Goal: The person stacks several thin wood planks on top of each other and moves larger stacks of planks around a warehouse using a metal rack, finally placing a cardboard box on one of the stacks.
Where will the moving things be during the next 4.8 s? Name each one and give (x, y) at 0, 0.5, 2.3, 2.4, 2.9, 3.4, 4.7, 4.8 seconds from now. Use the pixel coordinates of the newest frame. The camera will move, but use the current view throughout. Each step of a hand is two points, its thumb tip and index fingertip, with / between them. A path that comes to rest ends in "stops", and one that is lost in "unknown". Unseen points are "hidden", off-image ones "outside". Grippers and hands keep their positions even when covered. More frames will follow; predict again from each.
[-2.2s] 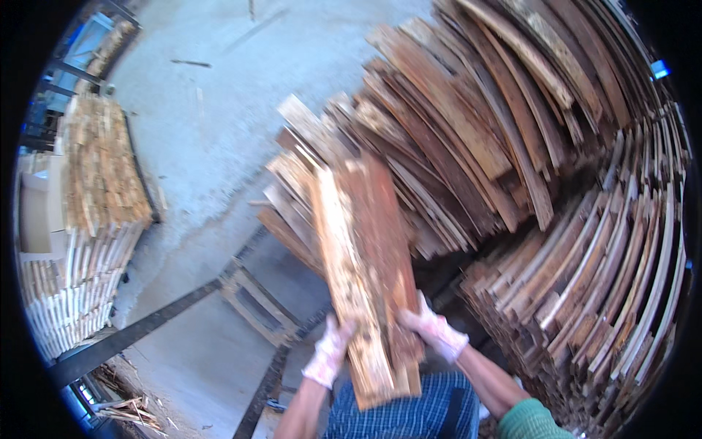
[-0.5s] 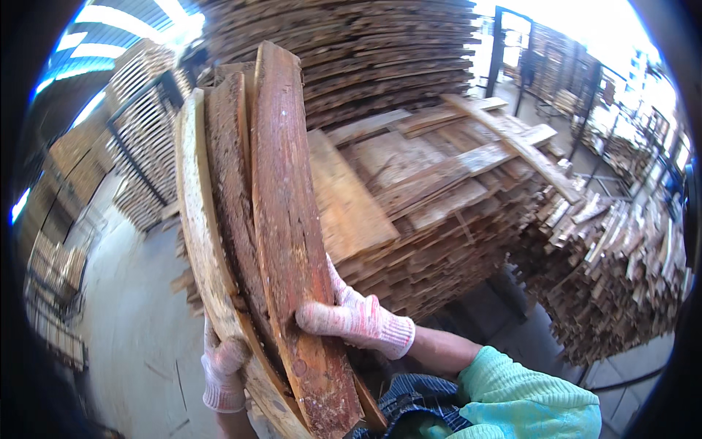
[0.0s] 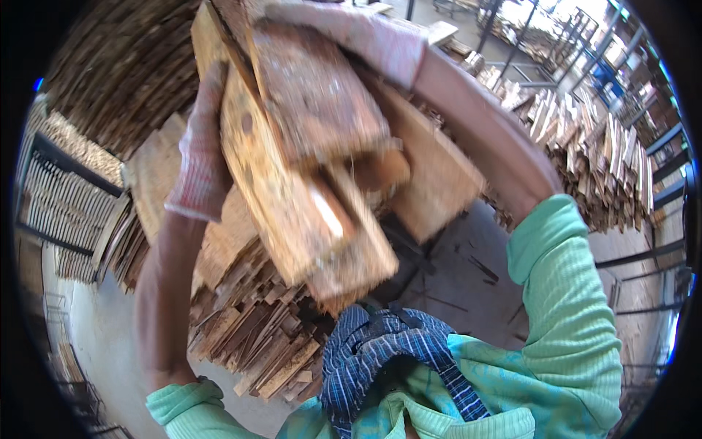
bundle of reddish bark planks: (318, 154) (279, 109) (313, 106) (319, 100) (308, 100) (310, 99) hidden hidden
left hand: (217, 66)/(249, 70) (273, 89)/(247, 78) (239, 134)/(210, 126) (240, 132)/(211, 124) (222, 137)/(201, 133) (296, 75)/(281, 90) (256, 54)/(243, 73) (257, 69)/(229, 79)
right hand: (319, 48)/(291, 40) (313, 78)/(305, 78) (299, 65)/(311, 43) (307, 55)/(315, 40) (295, 66)/(296, 50) (295, 66)/(301, 56) (321, 29)/(316, 19) (330, 23)/(325, 11)

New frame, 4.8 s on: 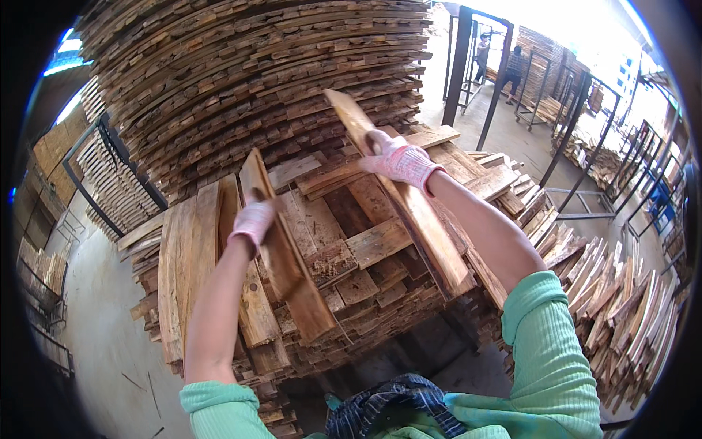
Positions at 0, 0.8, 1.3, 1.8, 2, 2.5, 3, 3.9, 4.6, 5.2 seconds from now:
short brown plank: (285, 244) (270, 244) (269, 235) (269, 235) (269, 235) (269, 235) (269, 235) (269, 235) hidden hidden
long orange-brown plank: (397, 192) (361, 199) (322, 236) (297, 237) (297, 237) (297, 237) (297, 237) (297, 237) hidden hidden
long tan plank: hidden (208, 293) (223, 312) (154, 310) (145, 315) (141, 321) (168, 331) (221, 289) hidden hidden
orange plank with jagged end: hidden hidden hidden (209, 305) (209, 303) (341, 215) (339, 224) (358, 217) hidden hidden
left hand: (285, 196)/(265, 188) (278, 222)/(264, 210) (223, 286)/(202, 257) (144, 276)/(138, 262) (128, 274)/(139, 282) (125, 285)/(136, 294) (164, 264)/(170, 269) (164, 272)/(157, 282) (142, 308)/(145, 296) (275, 420)/(278, 421)
right hand: (367, 167)/(372, 144) (331, 191)/(339, 159) (284, 211)/(294, 189) (198, 265)/(217, 246) (190, 284)/(200, 252) (311, 207)/(315, 185) (317, 203)/(312, 195) (343, 201)/(331, 191) (238, 180)/(226, 172) (249, 414)/(249, 409)

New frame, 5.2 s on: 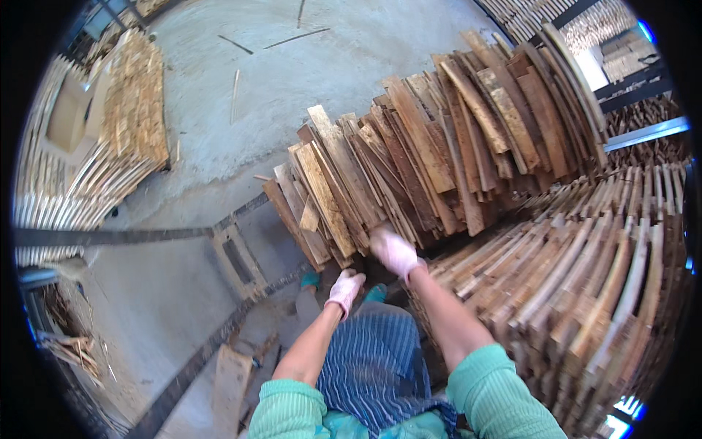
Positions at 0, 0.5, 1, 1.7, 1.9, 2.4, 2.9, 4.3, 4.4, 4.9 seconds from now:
bundle of pale rough planks: (335, 187) (335, 182) (330, 183) (329, 205) (330, 225) (324, 241) (397, 235) hidden hidden outside
left hand: (362, 278)/(356, 273) (331, 199)/(303, 197) (332, 208)/(307, 209) (318, 225)/(300, 226) (316, 249)/(298, 248) (294, 272)/(301, 271) (308, 280)/(321, 262) outside outside (563, 426)/(565, 407)
right hand: (372, 247)/(373, 236) (368, 210)/(391, 206) (344, 233)/(371, 221) (350, 248)/(356, 249) (358, 252)/(344, 263) (329, 260)/(331, 252) (365, 317)/(381, 264) unknown

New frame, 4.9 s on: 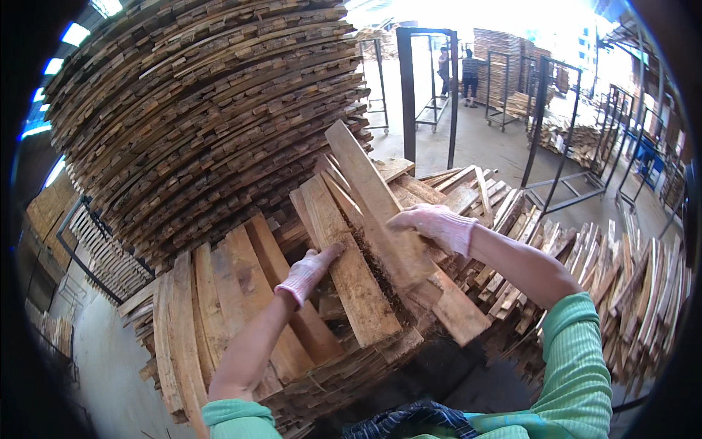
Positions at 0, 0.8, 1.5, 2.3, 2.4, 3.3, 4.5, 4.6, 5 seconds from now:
bundle of pale rough planks: (373, 241) (403, 230) (331, 241) (257, 303) (251, 306) (233, 324) (238, 317) (238, 316) (228, 323)
rough sawdust-covered plank: hidden hidden (417, 204) (307, 273) (301, 275) (289, 276) stops
rough split-ended plank: hidden hidden hidden hidden hidden (392, 198) (320, 262) stops
left hand: (337, 247)/(326, 252) (365, 210)/(357, 217) (304, 204)/(289, 210) (221, 269)/(222, 271) (213, 269)/(216, 272) (218, 284)/(198, 281) (220, 281)/(202, 280) (216, 282)/(200, 282) (213, 286)/(197, 285)
right hand: (390, 223)/(392, 227) (405, 199)/(407, 187) (407, 213)/(407, 193) (295, 284)/(304, 253) (289, 291)/(298, 263) (388, 208)/(393, 177) (320, 233)/(330, 225) (355, 210)/(366, 195) (379, 206)/(392, 190)

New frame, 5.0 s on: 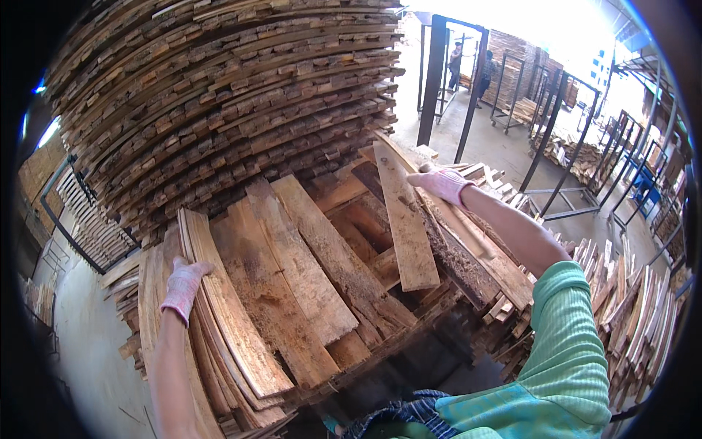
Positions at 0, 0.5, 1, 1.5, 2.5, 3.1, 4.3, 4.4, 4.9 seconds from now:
bundle of pale rough planks: (228, 307) (237, 300) (223, 303) (238, 307) (284, 282) (269, 298) hidden hidden hidden
flat light-brown plank: (406, 217) (391, 233) (374, 240) stops
dark bark-faced plank: (444, 247) (444, 247) (408, 216) (406, 207) hidden (409, 229) stops
thin smooth plank: hidden hidden hidden hidden hidden hidden (470, 181) (474, 180) (435, 198)
thick narrow tan plank: (483, 241) (483, 241) (483, 241) (483, 241) (483, 241) (483, 241) (506, 206) (508, 201) (492, 191)
left hand: (214, 265)/(195, 262) (217, 259)/(200, 255) (204, 264)/(190, 260) (231, 276)/(208, 279) (240, 252)/(237, 251) (299, 282)/(253, 256) (412, 170)/(371, 174) (423, 173)/(382, 170) (452, 213)/(434, 206)
right hand: (412, 193)/(424, 177) (369, 223)/(375, 211) (383, 222)/(394, 203) (394, 173)/(402, 167) (260, 232)/(273, 211) (361, 193)/(366, 183) (425, 212)/(430, 193) (429, 203)/(433, 186) (451, 200)/(454, 178)

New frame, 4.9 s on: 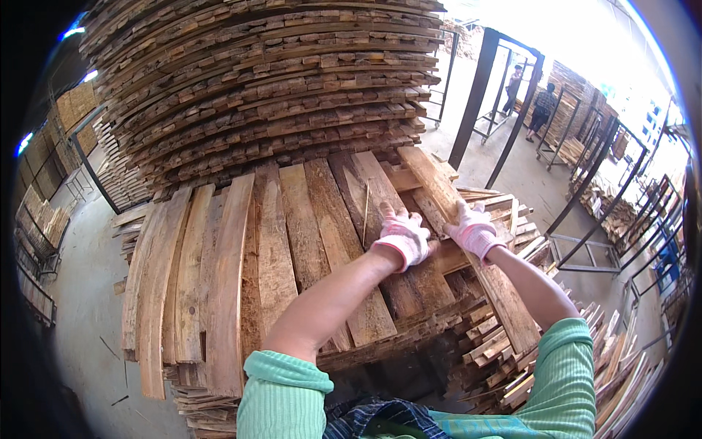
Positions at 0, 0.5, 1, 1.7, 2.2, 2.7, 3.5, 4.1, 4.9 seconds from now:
thin smooth plank: (404, 230) (308, 288) (308, 288) (308, 288) (308, 288) hidden hidden hidden hidden
thick narrow tan plank: (469, 241) (476, 236) (371, 204) (287, 245) (220, 263) (195, 187) (183, 217) (202, 211) (202, 211)
pair of thin tan planks: hidden (233, 294) (169, 289) (139, 329) (235, 422) (239, 370) (200, 383) (229, 357) (197, 367)
left hand: (441, 245)/(428, 231) (250, 259)/(225, 242) (181, 275)/(162, 241) (127, 286)/(118, 262) (191, 422)/(203, 405) (217, 365)/(232, 351) (203, 374)/(227, 369) (218, 382)/(233, 354) (173, 354)/(194, 341)
right hand: (448, 228)/(460, 206) (457, 232)/(468, 198) (396, 242)/(388, 194) (315, 265)/(306, 223) (267, 272)/(247, 236) (211, 205)/(201, 175) (219, 226)/(199, 208) (413, 194)/(403, 181) (289, 401)/(241, 334)

